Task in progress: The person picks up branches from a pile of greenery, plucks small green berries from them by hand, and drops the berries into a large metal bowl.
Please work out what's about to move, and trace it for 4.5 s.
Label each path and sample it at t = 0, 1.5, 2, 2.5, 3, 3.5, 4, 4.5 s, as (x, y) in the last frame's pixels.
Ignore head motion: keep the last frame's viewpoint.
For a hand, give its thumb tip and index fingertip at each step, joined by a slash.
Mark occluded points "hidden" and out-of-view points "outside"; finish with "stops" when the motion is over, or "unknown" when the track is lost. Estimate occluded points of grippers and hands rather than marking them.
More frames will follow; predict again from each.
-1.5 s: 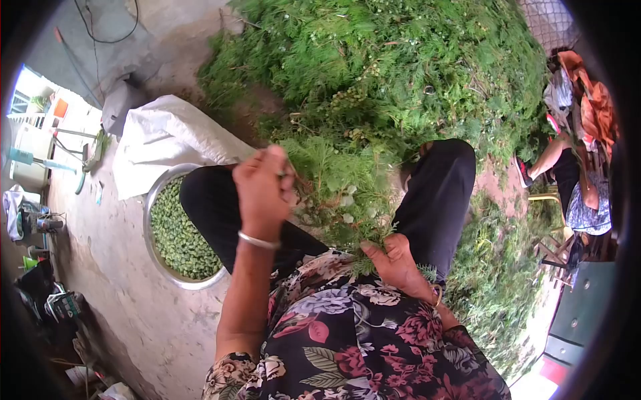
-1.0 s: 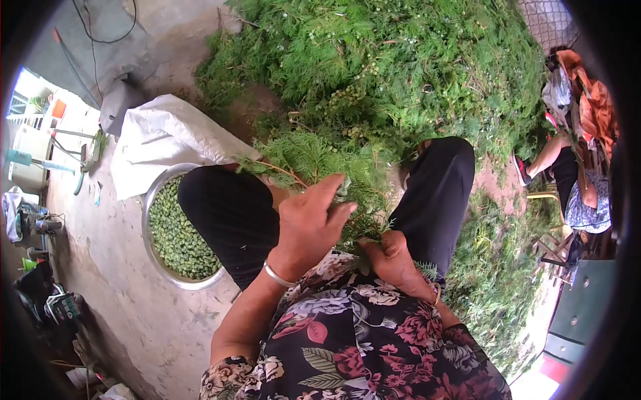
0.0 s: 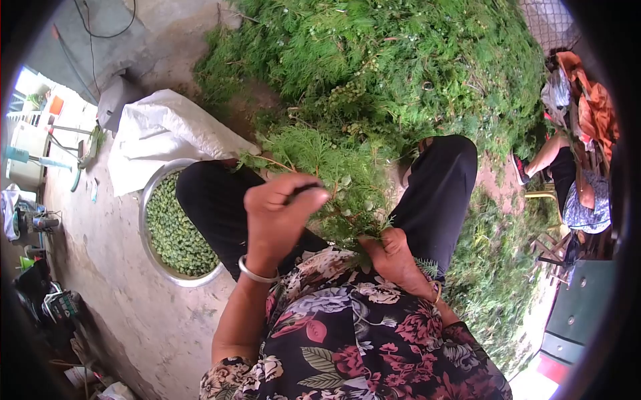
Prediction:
leafy cypress branch: (335, 180) (344, 171) (347, 171) (349, 168) (344, 180) (340, 174) (343, 173) (341, 178)
left hand: (315, 186)/(317, 188) (350, 209)/(345, 201) (329, 193)/(334, 189) (361, 193)/(356, 190) (220, 172)/(226, 159) (126, 196)/(117, 188) (325, 193)/(321, 192) (326, 192)/(328, 190)
right hand: (357, 242)/(379, 251) (366, 232)/(381, 242) (364, 236)/(386, 247) (364, 234)/(382, 253) (367, 233)/(393, 240) (376, 228)/(395, 230) (380, 226)/(401, 228) (375, 229)/(395, 231)

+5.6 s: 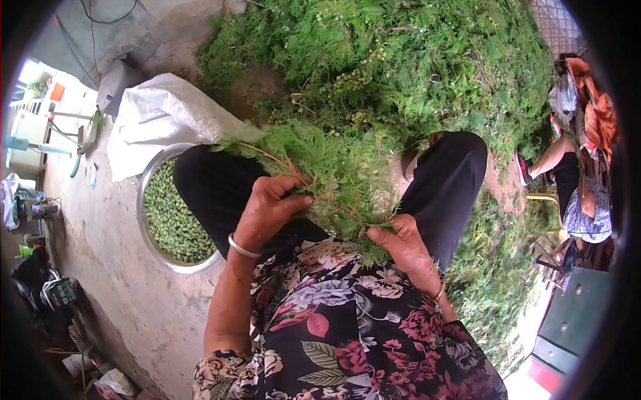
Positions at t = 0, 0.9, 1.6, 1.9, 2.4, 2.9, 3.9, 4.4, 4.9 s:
leafy cypress branch: (335, 180) (351, 166) (329, 181) (320, 182) (355, 159) (349, 134) (414, 128) (414, 137) (418, 154)
left hand: (308, 200)/(298, 202) (225, 192)/(239, 186) (287, 205)/(289, 206) (239, 212)/(243, 207) (136, 182)/(128, 174) (370, 172)/(353, 138) (389, 163)/(394, 162) (392, 164)/(400, 160) (393, 169)/(399, 162)
right hand: (371, 229)/(374, 234) (394, 222)/(403, 220) (364, 238)/(395, 237) (373, 236)/(377, 238) (384, 224)/(409, 226) (355, 190)/(369, 153) (407, 154)/(442, 124) (411, 155)/(427, 141) (440, 163)/(442, 151)

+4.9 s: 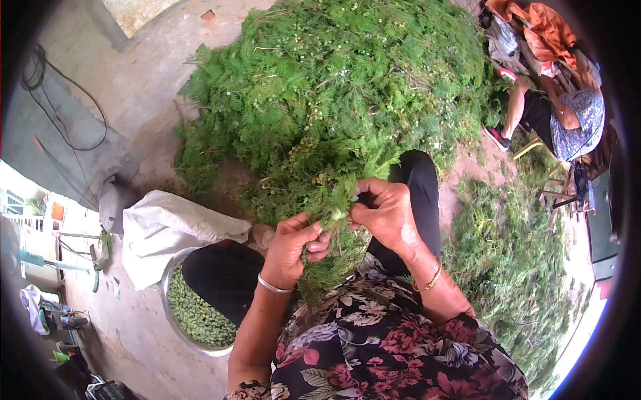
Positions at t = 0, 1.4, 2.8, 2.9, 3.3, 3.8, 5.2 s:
leafy cypress branch: (335, 205) (332, 196) (345, 196) (343, 195) (352, 201) (340, 209) (343, 218)
left hand: (320, 225)/(326, 216) (317, 215)/(310, 221) (333, 221)/(333, 208) (334, 226)/(337, 208) (345, 232)/(349, 218) (327, 226)/(330, 217) (342, 241)/(345, 226)
right hand: (355, 204)/(353, 193) (433, 153)/(426, 157) (355, 205)/(355, 204) (348, 205)/(351, 205) (361, 214)/(363, 214) (390, 192)/(384, 203) (361, 230)/(360, 218)

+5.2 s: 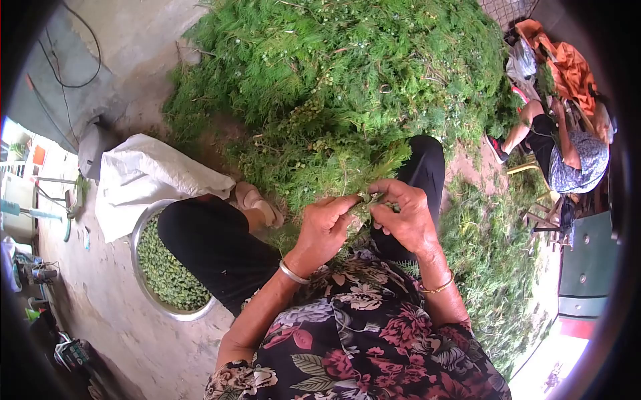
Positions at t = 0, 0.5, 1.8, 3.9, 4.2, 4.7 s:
leafy cypress branch: (356, 190) (354, 197) hidden (254, 130) (231, 151) (258, 151)
left hand: (349, 215)/(356, 199) (347, 210)/(350, 201) (297, 197)/(301, 198) (269, 189)/(279, 182) (254, 189)/(266, 184) (260, 185)/(275, 179)
right hand: (374, 206)/(374, 193) (372, 205)/(368, 191) (87, 227)/(117, 206) (305, 242)/(306, 211) (326, 231)/(322, 218) (324, 238)/(329, 251)

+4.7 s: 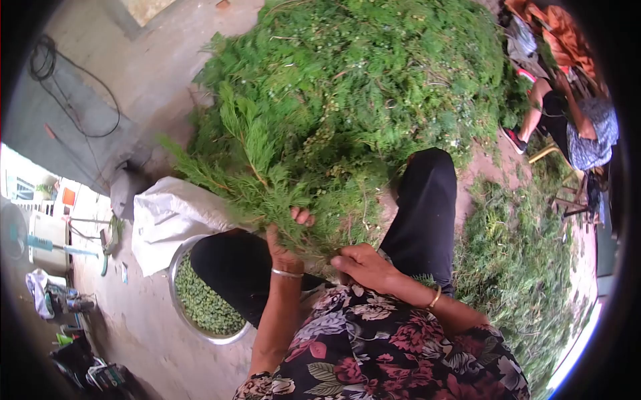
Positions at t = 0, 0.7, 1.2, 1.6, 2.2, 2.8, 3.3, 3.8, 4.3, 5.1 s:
cypress branch with berry clusters: (319, 140) (319, 140) (319, 140) (319, 140) (328, 118) (357, 89) (366, 103) (370, 106) (306, 99) (329, 125)
left hand: (272, 219)/(285, 212) (307, 213)/(316, 220) (305, 176)/(307, 179) (308, 150)/(305, 151) (305, 126)/(303, 130) (313, 77)/(319, 80) (294, 93)/(297, 96) (346, 130)/(344, 124) (269, 83)/(279, 87) (322, 139)/(329, 143)

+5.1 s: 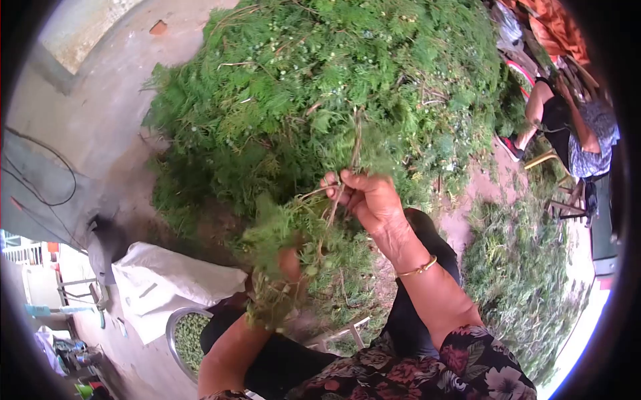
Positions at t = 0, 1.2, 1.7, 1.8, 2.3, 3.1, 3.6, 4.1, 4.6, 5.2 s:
cypress branch with berry clusters: (311, 220) (293, 212) (314, 155) (304, 175) (278, 202) (296, 221) (300, 233) (313, 224) (313, 226) (318, 225)
left hand: (303, 236)/(313, 239) (285, 210)/(280, 203) (334, 260)/(336, 238) (321, 237)/(317, 220) (306, 214)/(305, 208) (252, 193)/(270, 205) (302, 228)/(298, 223) (274, 207)/(285, 208) (315, 243)/(312, 252) (263, 220)/(271, 227)
right hand: (345, 172)/(338, 173) (316, 208)/(314, 216) (334, 191)/(328, 188) (331, 196)/(325, 193) (321, 214)/(316, 215) (321, 218)/(336, 228) (316, 237)/(330, 241) (326, 229)/(340, 233) (325, 232)/(349, 235) (337, 227)/(359, 223)

